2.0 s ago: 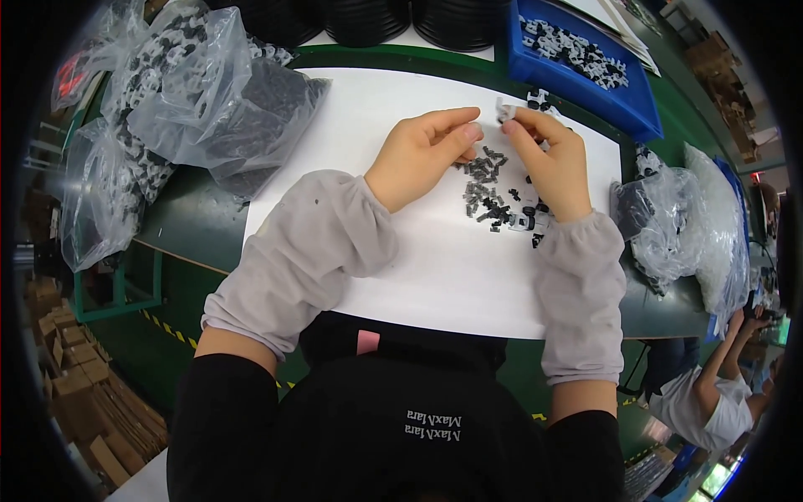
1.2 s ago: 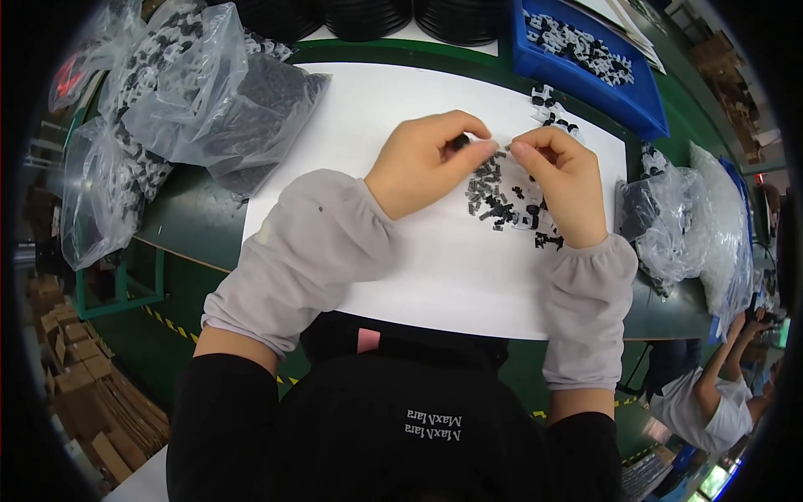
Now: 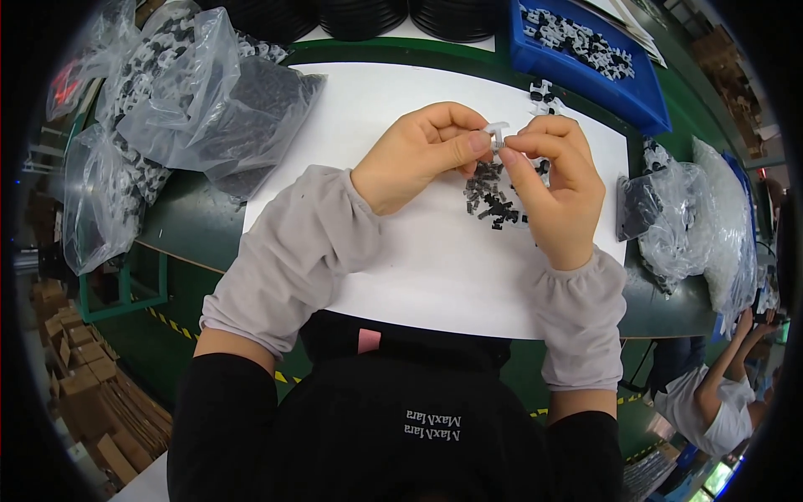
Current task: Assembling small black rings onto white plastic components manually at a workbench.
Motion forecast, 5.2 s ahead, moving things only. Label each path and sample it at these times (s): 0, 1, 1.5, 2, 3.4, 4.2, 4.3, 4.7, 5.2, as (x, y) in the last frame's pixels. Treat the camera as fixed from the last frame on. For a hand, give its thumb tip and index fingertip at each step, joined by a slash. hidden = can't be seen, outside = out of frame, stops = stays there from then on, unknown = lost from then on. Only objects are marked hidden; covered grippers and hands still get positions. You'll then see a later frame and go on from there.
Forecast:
left hand: (482, 138)/(483, 135) (468, 124)/(485, 129) (480, 134)/(488, 146) (473, 124)/(481, 147) (489, 167)/(490, 156) (485, 149)/(484, 138) (482, 144)/(483, 136) (489, 154)/(495, 143) (477, 119)/(479, 116)
right hand: (510, 157)/(513, 141) (495, 169)/(488, 135) (550, 153)/(546, 132) (522, 184)/(521, 181) (508, 169)/(515, 161) (496, 170)/(500, 159) (498, 168)/(500, 156) (498, 169)/(501, 162) (566, 115)/(565, 109)

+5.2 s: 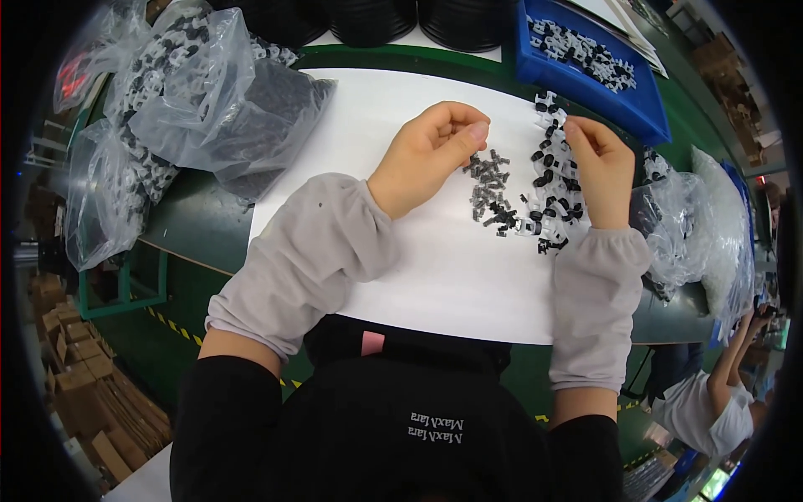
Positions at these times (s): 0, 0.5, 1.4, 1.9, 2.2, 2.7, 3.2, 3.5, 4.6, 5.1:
white plastic component with black rollers: hidden (539, 156) (488, 141) (472, 124) (459, 154) (464, 157) (469, 160) (486, 143) (495, 139) (487, 145)
small metal spring: hidden hidden hidden (495, 190) (506, 173) (500, 165) (521, 156) (519, 154) hidden hidden
left hand: (485, 130)/(486, 126) (487, 139)/(490, 137) (471, 129)/(484, 130) (456, 104)/(470, 119) (461, 111)/(465, 146) (488, 162)/(483, 167) (472, 124)/(479, 165) (473, 126)/(490, 152) (472, 128)/(491, 138) (488, 152)/(491, 160)
right hand: (569, 126)/(568, 120) (532, 162)/(537, 145) (523, 193)/(525, 191) (514, 191)/(515, 189) (518, 183)/(519, 178) (509, 175)/(508, 172) (526, 171)/(531, 162) (525, 165)/(528, 155) (493, 186)/(493, 149) (541, 179)/(535, 167)

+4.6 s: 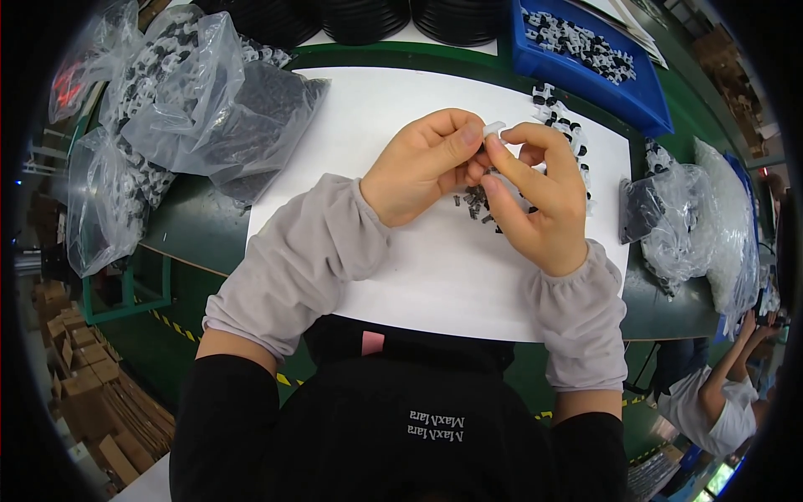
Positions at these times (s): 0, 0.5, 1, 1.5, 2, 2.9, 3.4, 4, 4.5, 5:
white plastic component with black rollers: (492, 133) (483, 139) (478, 134) (480, 139) (487, 148) (493, 158) (492, 164) hidden hidden hidden
small black plastic insert: (524, 194) (524, 194) (530, 168) (536, 141) (519, 157) (497, 164) hidden hidden hidden hidden
left hand: (468, 123)/(489, 132) (484, 146)/(489, 155) (482, 144)/(487, 150) (483, 151)/(488, 155) (490, 166)/(488, 156) (499, 185)/(480, 156) (475, 114)/(478, 123) (464, 108)/(469, 121) (490, 140)/(492, 140) (497, 150)/(500, 150)
right hand: (492, 182)/(490, 143) (542, 173)/(535, 161) (528, 189)/(528, 190) (539, 151)/(534, 135) (531, 162)/(526, 146) (511, 178)/(527, 178) (511, 176)/(506, 174) (559, 140)/(570, 140) (550, 157)/(556, 150) (541, 158)/(544, 151)

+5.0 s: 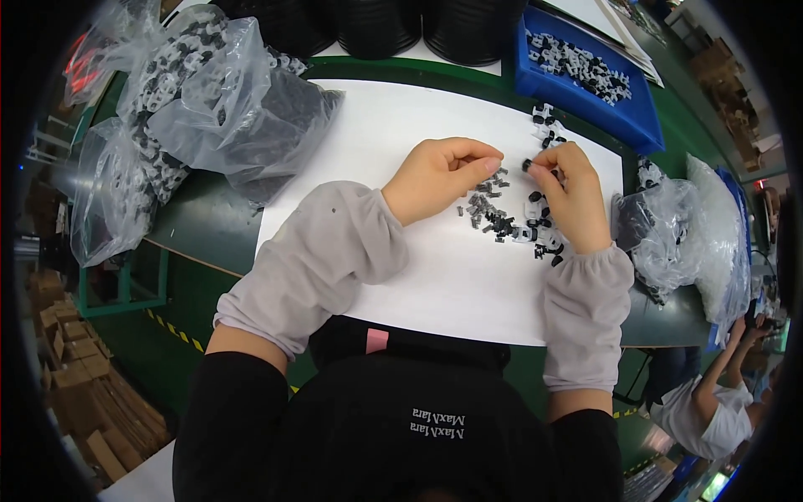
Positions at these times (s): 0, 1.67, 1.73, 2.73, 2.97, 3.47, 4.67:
white plastic component with black rollers: (534, 169) (443, 157) (440, 152) (499, 157) (496, 156) (495, 152) (483, 142)
left hand: (497, 164)/(499, 164) (473, 157)/(464, 168) (470, 149)/(467, 163) (484, 155)/(495, 159) (478, 148)/(489, 153) (479, 145)/(492, 159) (472, 130)/(476, 156)
right hand: (537, 173)/(539, 166) (519, 177)/(519, 169) (521, 176)/(521, 167) (507, 184)/(506, 160) (496, 194)/(496, 163) (505, 183)/(497, 157) (522, 215)/(521, 212)

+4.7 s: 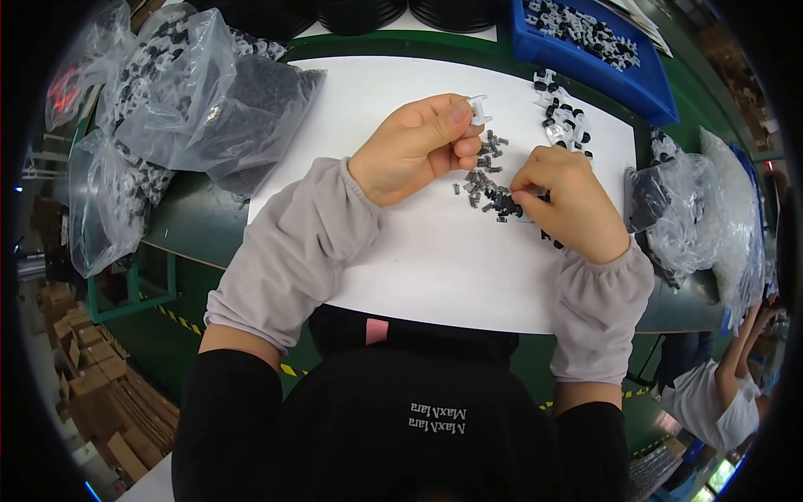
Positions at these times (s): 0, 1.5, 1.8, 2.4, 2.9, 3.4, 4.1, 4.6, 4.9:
white plastic component with black rollers: (477, 112) (437, 74) (451, 83) (482, 128) (491, 140) (496, 134) hidden hidden hidden
white plastic component with black rollers: hidden hidden hidden hidden hidden hidden hidden (547, 134) (524, 135)
small black plastic insert: hidden (467, 114) (474, 119) (495, 134) (490, 145) hidden hidden hidden hidden
left hand: (463, 99)/(470, 129) (414, 67)/(437, 88) (427, 73)/(448, 93) (480, 143)/(482, 134) (482, 159)/(480, 139) (479, 133)/(484, 118) (463, 100)/(472, 100) (479, 119)/(480, 118) (478, 118)/(483, 125)
right hand: (527, 193)/(526, 189) (480, 119)/(482, 113) (482, 121)/(484, 112) (508, 147)/(515, 135) (504, 152)/(518, 138) (498, 158)/(502, 144) (560, 125)/(568, 119) (543, 141)/(549, 124) (513, 141)/(512, 118)

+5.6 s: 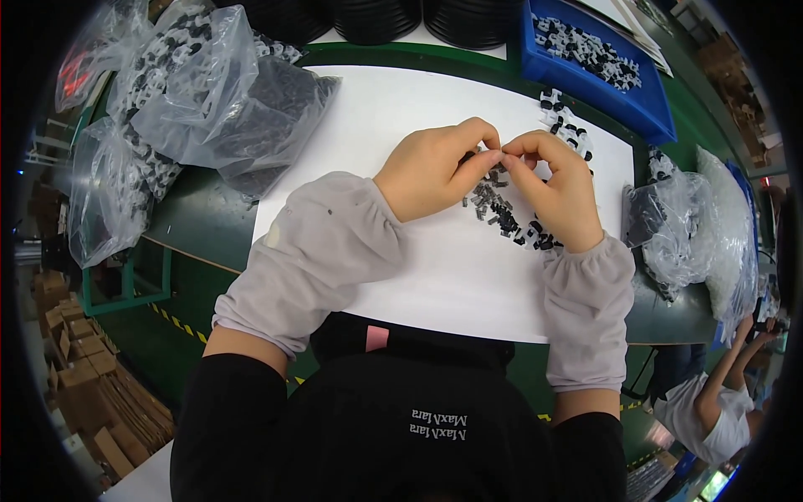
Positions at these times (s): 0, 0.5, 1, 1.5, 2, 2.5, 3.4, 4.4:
white plastic component with black rollers: (469, 156) (490, 163) (470, 148) (500, 141) (502, 142) (495, 127) (483, 121) (492, 142)
left hand: (492, 161)/(493, 147) (490, 148)/(487, 148) (480, 127)/(486, 143) (481, 120)/(500, 137) (482, 122)/(504, 141) (476, 115)/(494, 136) (479, 123)/(485, 138) (489, 149)/(494, 153)
right hand: (511, 163)/(513, 157) (507, 160)/(506, 151) (523, 159)/(526, 148) (511, 162)/(514, 149) (515, 163)/(518, 147) (500, 175)/(497, 135) (543, 184)/(540, 171) (531, 167)/(524, 150)

